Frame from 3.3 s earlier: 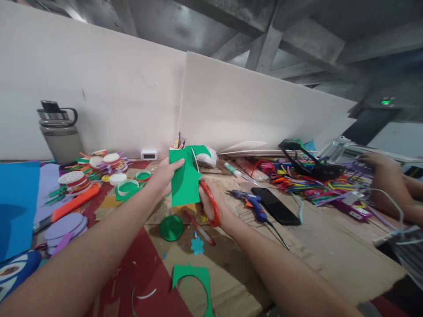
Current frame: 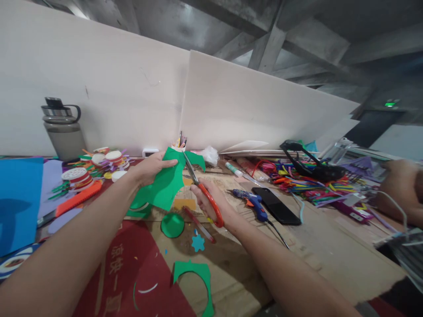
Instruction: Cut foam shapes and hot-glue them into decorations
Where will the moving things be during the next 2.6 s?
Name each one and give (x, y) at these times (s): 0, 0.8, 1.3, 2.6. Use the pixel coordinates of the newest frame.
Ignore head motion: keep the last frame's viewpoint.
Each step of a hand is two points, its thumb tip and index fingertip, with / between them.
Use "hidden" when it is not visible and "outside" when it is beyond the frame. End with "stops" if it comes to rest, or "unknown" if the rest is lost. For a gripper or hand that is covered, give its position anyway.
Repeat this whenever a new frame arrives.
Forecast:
green foam sheet: (169, 180) (163, 182) (157, 183) (168, 204)
red-handled scissors: (201, 188) (202, 189) (201, 191) (210, 178)
left hand: (181, 162)/(181, 160) (180, 161)/(181, 160) (176, 162)/(177, 164) (192, 195)/(192, 194)
right hand: (191, 186)/(196, 193) (189, 187)/(197, 196) (189, 190)/(197, 197) (196, 178)/(201, 176)

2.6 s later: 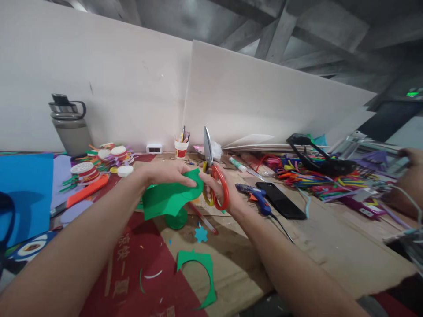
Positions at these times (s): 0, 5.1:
green foam sheet: (171, 196) (170, 150)
left hand: (194, 188)/(194, 187) (192, 145)/(195, 152)

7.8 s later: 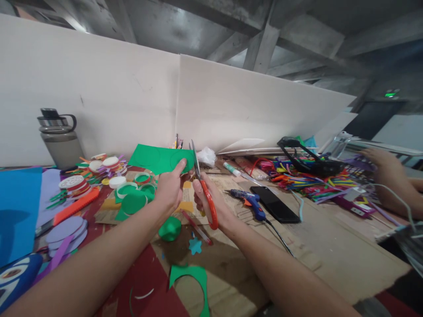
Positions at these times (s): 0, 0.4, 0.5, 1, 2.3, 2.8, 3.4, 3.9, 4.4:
green foam sheet: (161, 159) (160, 159) (161, 159) (160, 160) (160, 156) (162, 155) (161, 152) stops

